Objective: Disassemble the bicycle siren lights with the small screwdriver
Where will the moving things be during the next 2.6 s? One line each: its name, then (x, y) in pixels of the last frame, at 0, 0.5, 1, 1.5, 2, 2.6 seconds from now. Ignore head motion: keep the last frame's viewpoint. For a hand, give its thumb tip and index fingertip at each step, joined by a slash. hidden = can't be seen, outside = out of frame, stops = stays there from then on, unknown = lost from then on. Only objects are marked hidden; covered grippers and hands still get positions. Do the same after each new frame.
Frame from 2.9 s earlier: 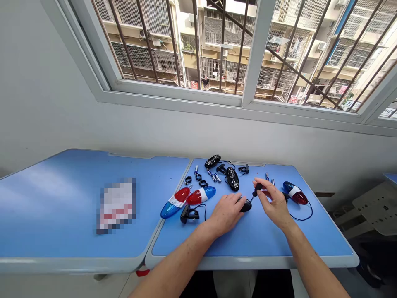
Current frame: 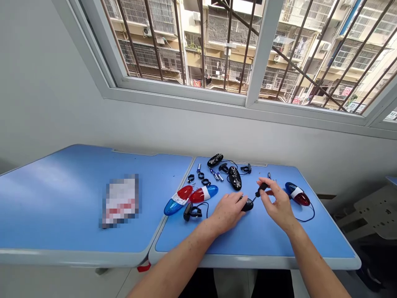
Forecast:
small black screwdriver: (261, 191) (259, 192) (260, 191) (259, 191) (274, 190) (280, 200)
left hand: (242, 213)/(249, 200) (242, 213)/(249, 200) (242, 212)/(249, 199) (241, 213)/(248, 200) (241, 212)/(248, 194) (239, 221)/(253, 207)
right hand: (262, 191)/(259, 179) (261, 193)/(257, 180) (261, 193)/(258, 179) (260, 193)/(256, 178) (275, 192)/(277, 178) (282, 201)/(283, 188)

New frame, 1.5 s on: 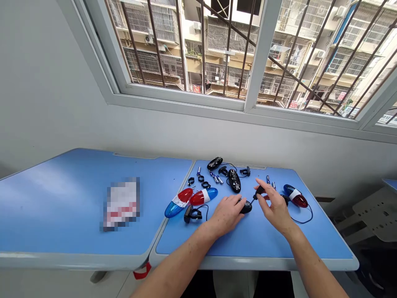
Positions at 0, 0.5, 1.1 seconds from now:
small black screwdriver: (258, 193) (272, 191) (278, 201)
left hand: (241, 215)/(247, 202) (240, 214)/(247, 196) (239, 222)/(252, 209)
right hand: (259, 195)/(255, 179) (273, 194)/(275, 179) (280, 202)/(281, 189)

